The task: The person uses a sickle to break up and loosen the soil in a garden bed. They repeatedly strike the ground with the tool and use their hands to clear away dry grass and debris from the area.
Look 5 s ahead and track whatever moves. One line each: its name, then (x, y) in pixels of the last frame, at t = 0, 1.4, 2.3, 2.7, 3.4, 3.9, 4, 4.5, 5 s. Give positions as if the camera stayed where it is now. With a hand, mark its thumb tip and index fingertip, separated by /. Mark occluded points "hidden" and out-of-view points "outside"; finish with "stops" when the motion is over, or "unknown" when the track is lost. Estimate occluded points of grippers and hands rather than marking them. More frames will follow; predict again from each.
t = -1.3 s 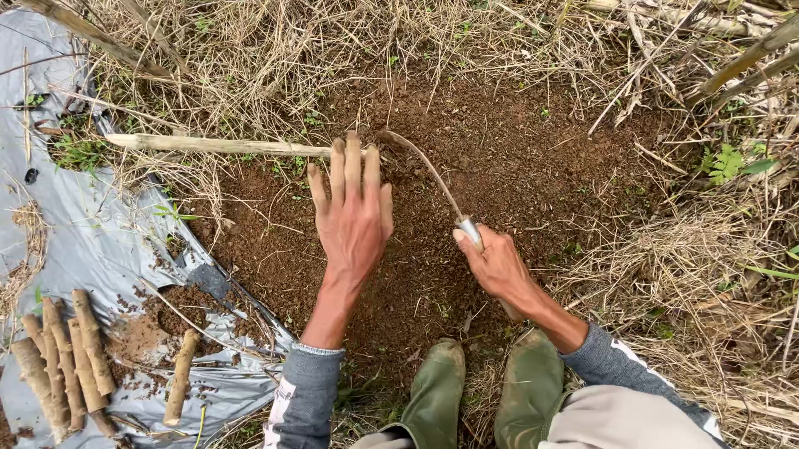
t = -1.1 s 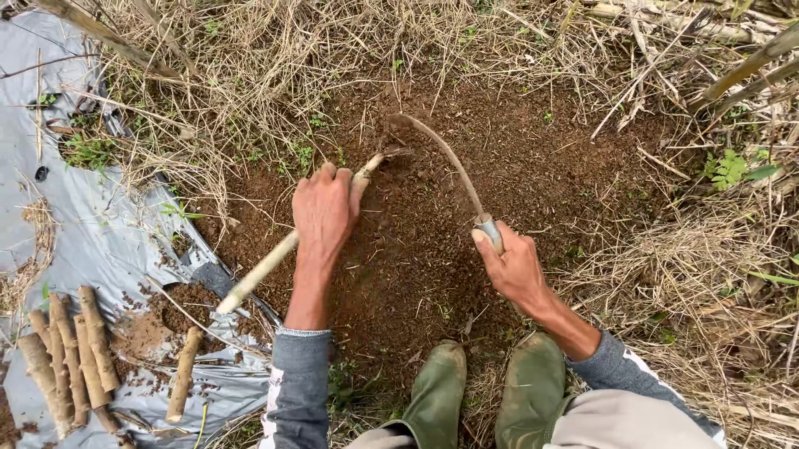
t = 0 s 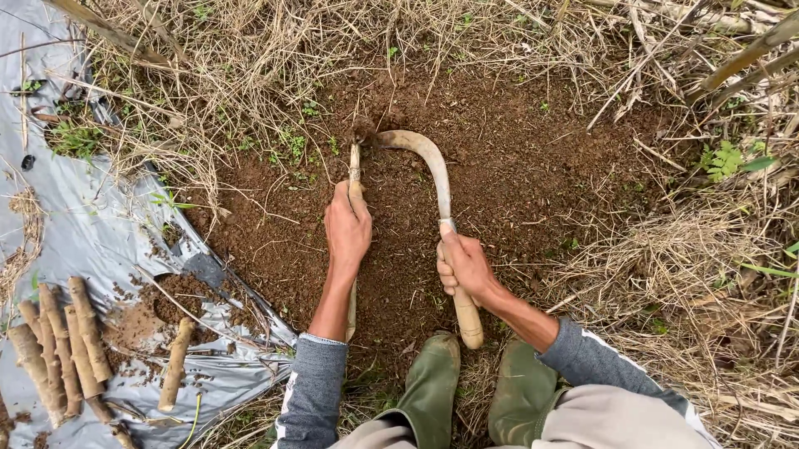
curved sickle with wooden handle: (444, 215) (481, 212) (720, 282) (696, 285) (697, 300) (627, 218) (591, 191) (494, 171) (506, 154)
long pale pointed stick: (353, 241) (388, 243) (639, 268) (635, 268) (658, 278) (606, 275) stops
left hand: (356, 189)/(363, 196) (374, 183)/(396, 189) (662, 257)/(659, 228) (628, 272)/(658, 245) (649, 287)/(683, 266) (577, 209)/(593, 206) (538, 184)/(546, 184) (398, 172)/(361, 153) (388, 170)/(375, 150)
right hand: (451, 229)/(440, 258) (481, 238)/(472, 254) (692, 299)/(676, 312) (669, 303)/(661, 314) (666, 304)/(661, 319) (587, 243)/(603, 267) (561, 226)/(580, 241) (500, 195)/(499, 216) (516, 180)/(514, 201)

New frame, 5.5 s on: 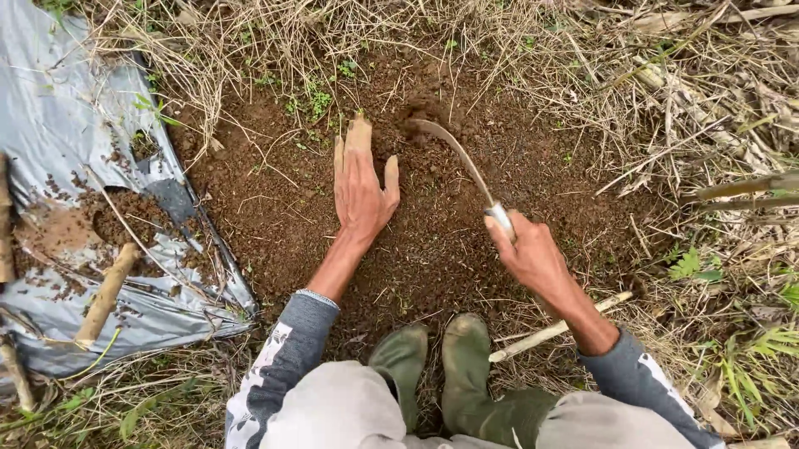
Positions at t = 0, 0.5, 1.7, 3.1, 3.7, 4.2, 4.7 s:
curved sickle with wooden handle: (491, 202) (491, 224) (491, 211) (544, 195) (523, 204) (499, 222) (521, 234)
left hand: (393, 157)/(366, 123) (403, 183)/(369, 142) stops
right hand: (496, 229)/(498, 240) (484, 254)/(494, 257) (491, 241)/(495, 252) (527, 223)/(519, 235) (516, 233)/(509, 247) (489, 249)/(497, 254) (519, 264)/(529, 268)

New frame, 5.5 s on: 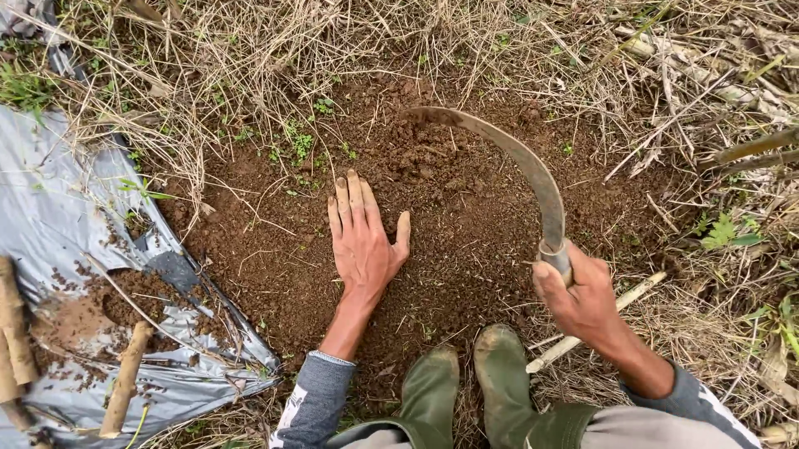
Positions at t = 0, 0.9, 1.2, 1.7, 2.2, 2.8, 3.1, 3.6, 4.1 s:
curved sickle with wooden handle: (552, 231) (507, 220) (505, 206) (521, 185) (517, 209) (519, 201) (522, 198) (514, 201) (530, 182)
right hand: (535, 267)/(533, 270) (511, 248)/(515, 259) (509, 232)/(507, 247) (521, 206)/(513, 231) (524, 231)/(519, 251) (518, 226)/(513, 242) (521, 221)/(516, 239) (517, 224)/(521, 242) (523, 202)/(522, 223)

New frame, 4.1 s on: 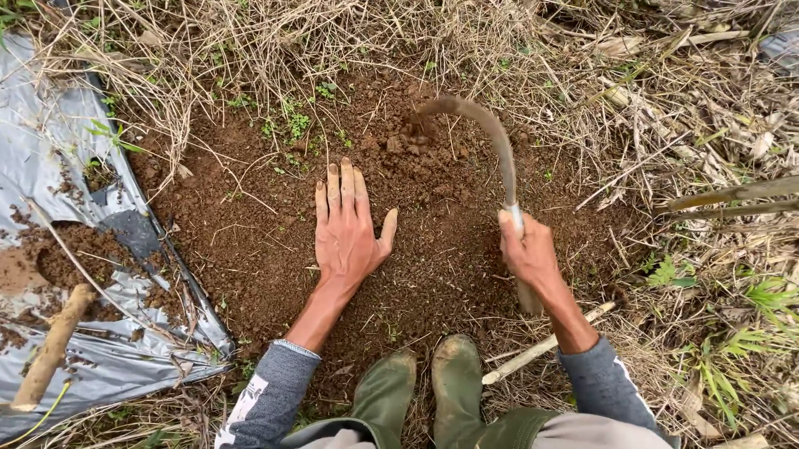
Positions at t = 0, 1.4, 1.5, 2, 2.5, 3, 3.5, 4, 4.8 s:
curved sickle with wooden handle: (511, 200) (465, 246) (493, 254) (494, 255) (501, 256) (543, 235) (498, 234) (525, 230) (495, 224)
right hand: (502, 217)/(498, 237) (465, 271)/(476, 266) (491, 284)/(500, 277) (491, 281)/(499, 279) (510, 285)/(518, 284) (532, 259)/(515, 282) (499, 264)/(491, 281) (518, 256)/(512, 266) (492, 249)/(490, 259)

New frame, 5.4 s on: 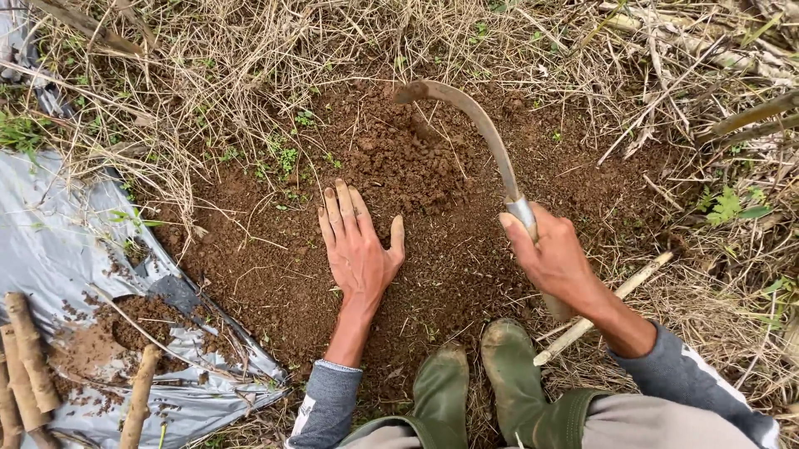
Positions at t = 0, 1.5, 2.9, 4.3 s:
curved sickle with wooden handle: (514, 195) (482, 199) (499, 231) (573, 189)
right hand: (509, 225)/(509, 230) (490, 232)/(498, 230) (504, 259)/(520, 255) (562, 218)/(557, 239)

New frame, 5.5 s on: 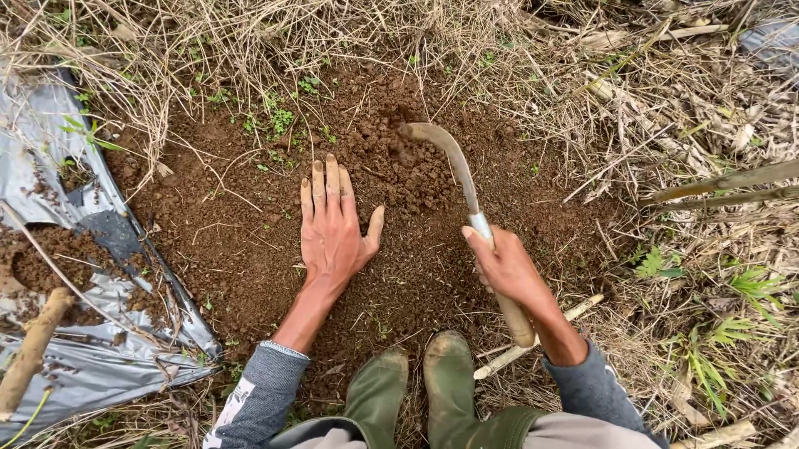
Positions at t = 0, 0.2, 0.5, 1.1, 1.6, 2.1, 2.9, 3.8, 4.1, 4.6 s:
curved sickle with wooden handle: (474, 210) (512, 196) (495, 204) (482, 241) (463, 233) (470, 226) (500, 212) (465, 216) (489, 220) (471, 206)
right hand: (473, 237)/(472, 253) (500, 221)/(499, 233) (489, 233)/(490, 240) (482, 270)/(490, 269) (458, 261)/(459, 257) (473, 259)/(479, 262) (493, 240)/(493, 247) (466, 244)/(467, 253) (480, 248)/(477, 257) (474, 233)/(461, 234)

